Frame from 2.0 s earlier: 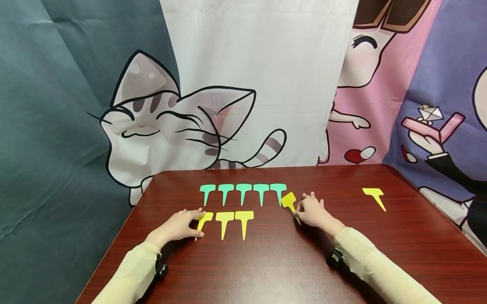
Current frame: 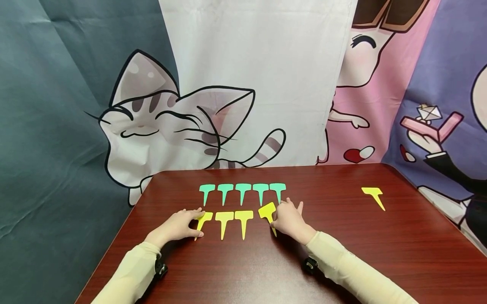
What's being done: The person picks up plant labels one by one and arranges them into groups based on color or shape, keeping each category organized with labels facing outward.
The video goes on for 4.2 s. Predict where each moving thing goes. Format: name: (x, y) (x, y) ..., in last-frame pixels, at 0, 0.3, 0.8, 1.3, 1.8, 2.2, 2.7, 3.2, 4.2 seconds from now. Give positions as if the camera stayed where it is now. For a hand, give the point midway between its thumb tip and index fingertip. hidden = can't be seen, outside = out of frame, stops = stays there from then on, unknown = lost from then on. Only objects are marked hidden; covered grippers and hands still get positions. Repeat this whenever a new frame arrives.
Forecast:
right hand: (273, 227) (271, 228) (268, 228) (268, 228) (275, 224) (277, 214) (294, 205) (310, 200) (340, 199)

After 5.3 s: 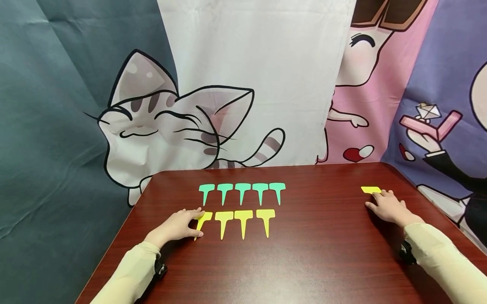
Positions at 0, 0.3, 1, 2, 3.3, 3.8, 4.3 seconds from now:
yellow T-shaped plant label: (373, 192) (373, 192) (372, 192) (370, 191) (362, 189) (355, 188) (342, 191)
right hand: (371, 201) (377, 202) (378, 201) (378, 201) (367, 200) (360, 199) (350, 202)

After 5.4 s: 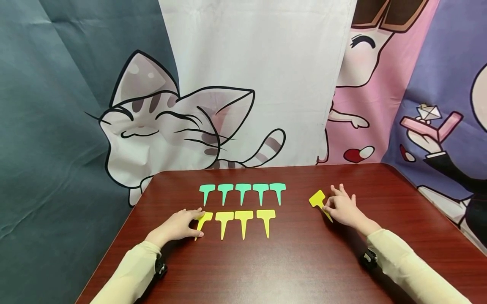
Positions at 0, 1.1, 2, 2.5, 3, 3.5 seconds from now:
yellow T-shaped plant label: (320, 202) (299, 209) (291, 213) (289, 213) (286, 214) (285, 216)
right hand: (327, 212) (308, 218) (296, 224) (293, 225) stops

